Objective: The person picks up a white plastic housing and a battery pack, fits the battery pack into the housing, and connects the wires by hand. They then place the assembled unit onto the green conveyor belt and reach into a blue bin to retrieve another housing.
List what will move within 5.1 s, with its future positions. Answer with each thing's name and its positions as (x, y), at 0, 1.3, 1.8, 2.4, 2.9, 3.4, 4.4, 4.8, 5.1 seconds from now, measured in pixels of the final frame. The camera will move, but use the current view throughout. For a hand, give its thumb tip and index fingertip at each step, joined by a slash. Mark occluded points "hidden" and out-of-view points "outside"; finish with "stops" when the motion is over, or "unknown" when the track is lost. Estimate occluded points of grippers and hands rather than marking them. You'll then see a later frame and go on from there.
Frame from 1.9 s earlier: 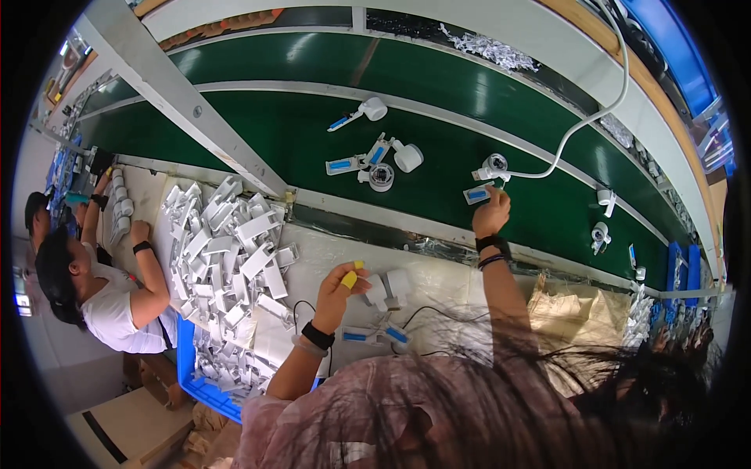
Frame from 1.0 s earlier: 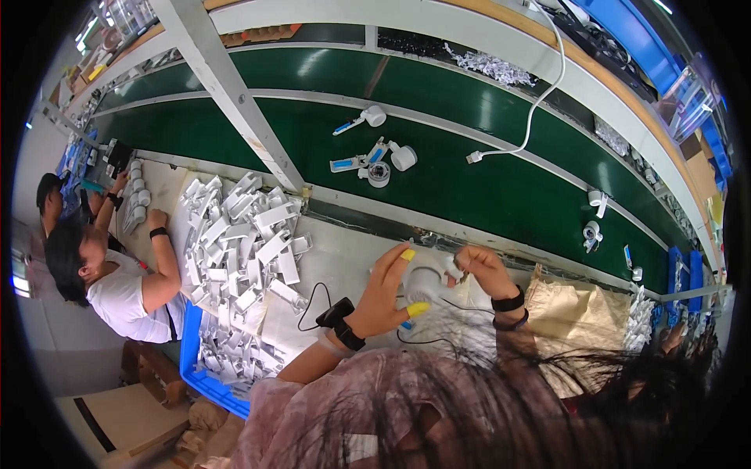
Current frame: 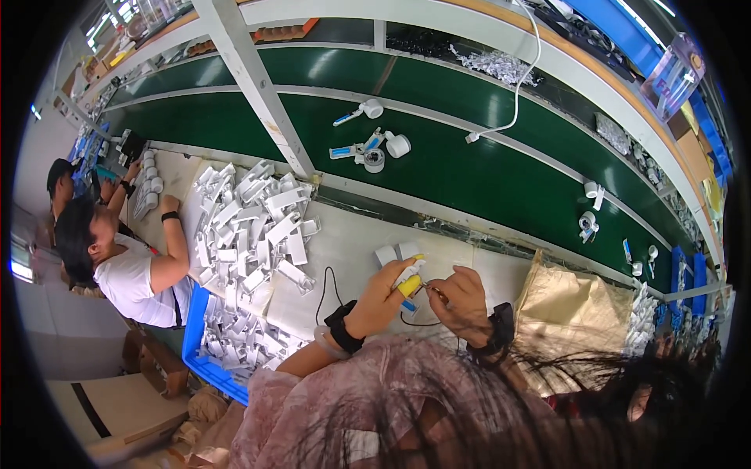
white housing with blue battery: (410, 281) (431, 261) (426, 261) (431, 218) (425, 167) stops
white housing with blue battery: (386, 257) (386, 257) (386, 257) (386, 257) (386, 257) (381, 264) (413, 265) (421, 266) (421, 266)
left hand: (412, 284)/(416, 259) (412, 297)/(427, 277) (419, 295)/(427, 278) (375, 258)/(376, 238) (379, 310)/(377, 293) (371, 311)/(367, 298) (404, 284)/(416, 265) (411, 296)/(421, 275) (411, 297)/(420, 277)
right hand: (431, 294)/(431, 289) (432, 291)/(434, 286) (432, 290)/(434, 285) (445, 223)/(447, 222) (414, 238)/(409, 230) (390, 284)/(385, 282) (429, 285)/(427, 275) (429, 289)/(430, 284) (429, 288)/(430, 284)

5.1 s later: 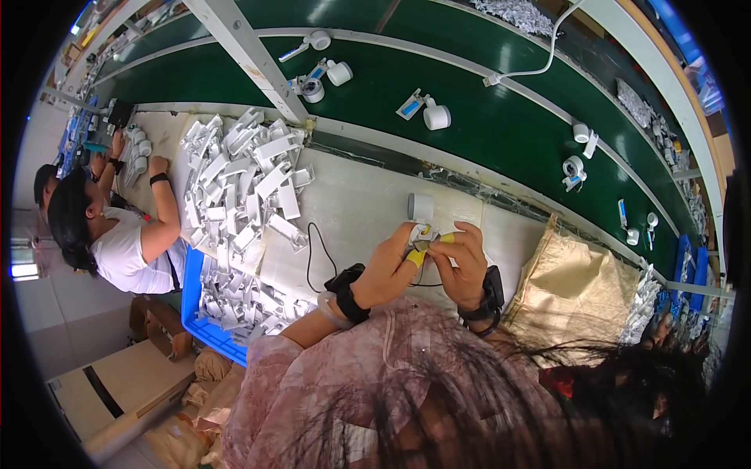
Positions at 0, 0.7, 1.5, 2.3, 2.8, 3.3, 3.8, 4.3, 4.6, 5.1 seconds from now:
white housing with blue battery: (422, 238) (424, 236) (450, 166) (420, 80) stops
white housing with blue battery: (420, 209) (420, 209) (420, 209) (415, 220) (397, 248) (394, 238) (415, 233) (419, 234) stops
left hand: (411, 260)/(422, 237) (424, 256)/(425, 234) (398, 220)/(400, 201) (394, 263)/(383, 234) (403, 248)/(405, 233) (395, 229)/(405, 221) (408, 248)/(417, 232) (410, 253)/(417, 239) (411, 256)/(419, 241) (416, 256)/(423, 237)
right hand: (432, 250)/(433, 246) (433, 249)/(434, 244) (468, 163)/(470, 163) (411, 239)/(409, 235) (410, 241)/(410, 236) (427, 240)/(428, 231) (430, 248)/(428, 240) stops

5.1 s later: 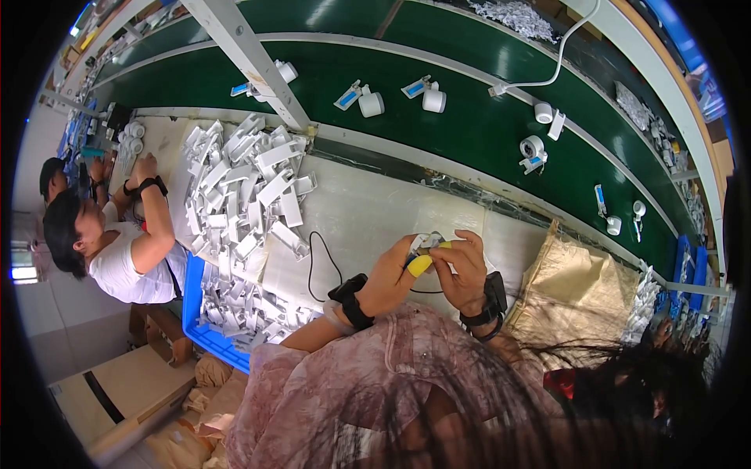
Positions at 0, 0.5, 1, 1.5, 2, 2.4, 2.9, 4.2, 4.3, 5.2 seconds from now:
white housing with blue battery: (426, 244) (430, 242) (432, 240) (434, 167) (447, 97) stops
white housing with blue battery: (533, 152) (533, 152) (533, 152) (533, 152) (518, 129) (522, 150) (518, 241) (473, 215) (472, 210) (487, 200)
left hand: (420, 264)/(427, 245) (423, 257)/(428, 238) (424, 258)/(432, 243) (400, 222)/(401, 203) (391, 235)/(394, 219) (393, 241)/(399, 225) (405, 247)/(399, 209) (405, 242)/(407, 236) (404, 235)/(405, 231) (410, 236)/(415, 231)
right hand: (434, 257)/(433, 252) (435, 259)/(435, 251) (436, 260)/(436, 252) (441, 169)/(443, 165) (509, 147)/(526, 137) (487, 165)/(501, 155) (433, 233)/(424, 221) (416, 268)/(423, 267) (420, 260)/(427, 258) (434, 241)/(438, 236)

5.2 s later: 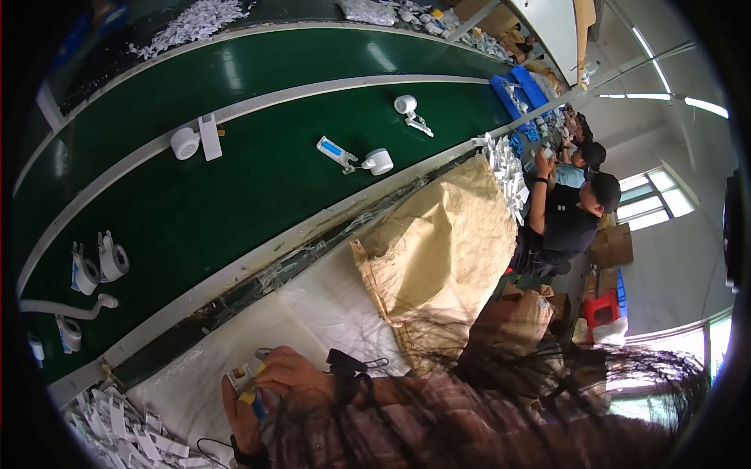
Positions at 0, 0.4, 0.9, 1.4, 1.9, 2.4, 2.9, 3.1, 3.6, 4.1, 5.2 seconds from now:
white housing with blue battery: (248, 379) (264, 384) (295, 435) (313, 462) (311, 463) (305, 460) (303, 457) (305, 456) (308, 467) (305, 454) (146, 291)
left hand: (247, 389)/(246, 376) (264, 394)/(261, 369) (294, 425)/(291, 403) (304, 439)/(303, 418) (300, 440)/(301, 417) (299, 438)/(300, 417) (302, 435)/(302, 415) (303, 434)/(301, 414) (317, 444)/(302, 421) (315, 431)/(298, 406) (216, 373)/(212, 358)
right hand: (266, 383)/(262, 378) (288, 387)/(284, 383) (309, 414)/(309, 417) (319, 425)/(319, 430) (316, 424)/(316, 428) (313, 421)/(313, 425) (313, 420)/(313, 426) (315, 420)/(314, 425) (318, 421)/(317, 424) (316, 419)/(315, 422) (163, 236)/(162, 229)

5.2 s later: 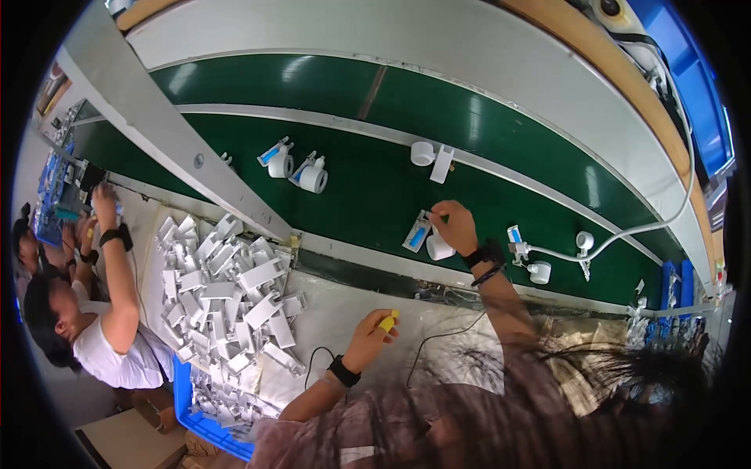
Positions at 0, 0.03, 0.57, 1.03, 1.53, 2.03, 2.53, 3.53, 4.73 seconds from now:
white housing with blue battery: (432, 158) (432, 158) (434, 162) (460, 190) (443, 309) (454, 369) (442, 385) (462, 390) (483, 413)
left hand: (389, 322)/(395, 312) (386, 325)/(393, 315) (383, 319)/(389, 315) (401, 330)/(405, 324) (440, 321)/(450, 317) (450, 379)/(457, 368) (429, 385)/(438, 367) (450, 389)/(461, 380) (459, 417)/(474, 400)
right hand: (438, 215)/(441, 211) (438, 206)/(442, 201) (433, 173)/(451, 159) (480, 206)/(466, 205) (451, 339)/(434, 340) (451, 377)/(452, 347) (465, 404)/(463, 396) (477, 396)/(484, 393) (474, 406)/(482, 406)

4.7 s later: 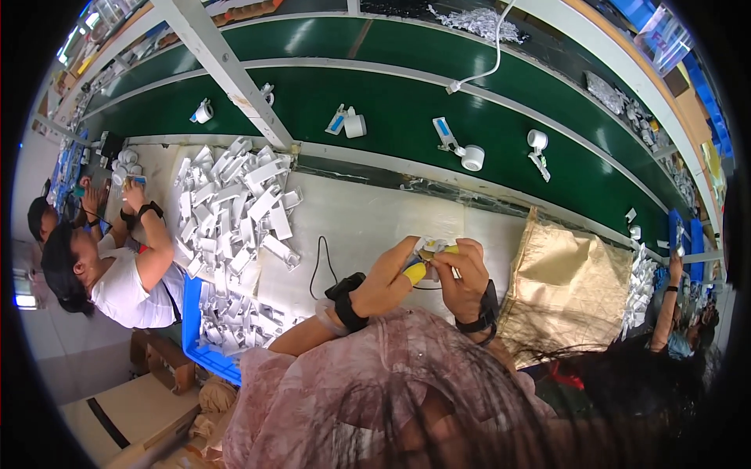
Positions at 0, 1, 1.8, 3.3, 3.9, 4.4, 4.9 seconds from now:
white housing with blue battery: (431, 250) (431, 253) (385, 125) (346, 101) stops
white housing with blue battery: (460, 148) (460, 148) (436, 138) (409, 245) (406, 267) (421, 241) (447, 242)
left hand: (416, 267)/(430, 250) (423, 261)/(429, 258) (384, 129)/(383, 128) (413, 261)/(417, 237) (394, 277)/(396, 261) (402, 231)/(409, 224) (431, 261)/(443, 242)
right hand: (434, 261)/(438, 256) (433, 267)/(437, 262) (432, 166)/(433, 150) (418, 264)/(411, 259) (424, 283)/(422, 274) (434, 249)/(438, 242) (449, 261)/(454, 256)

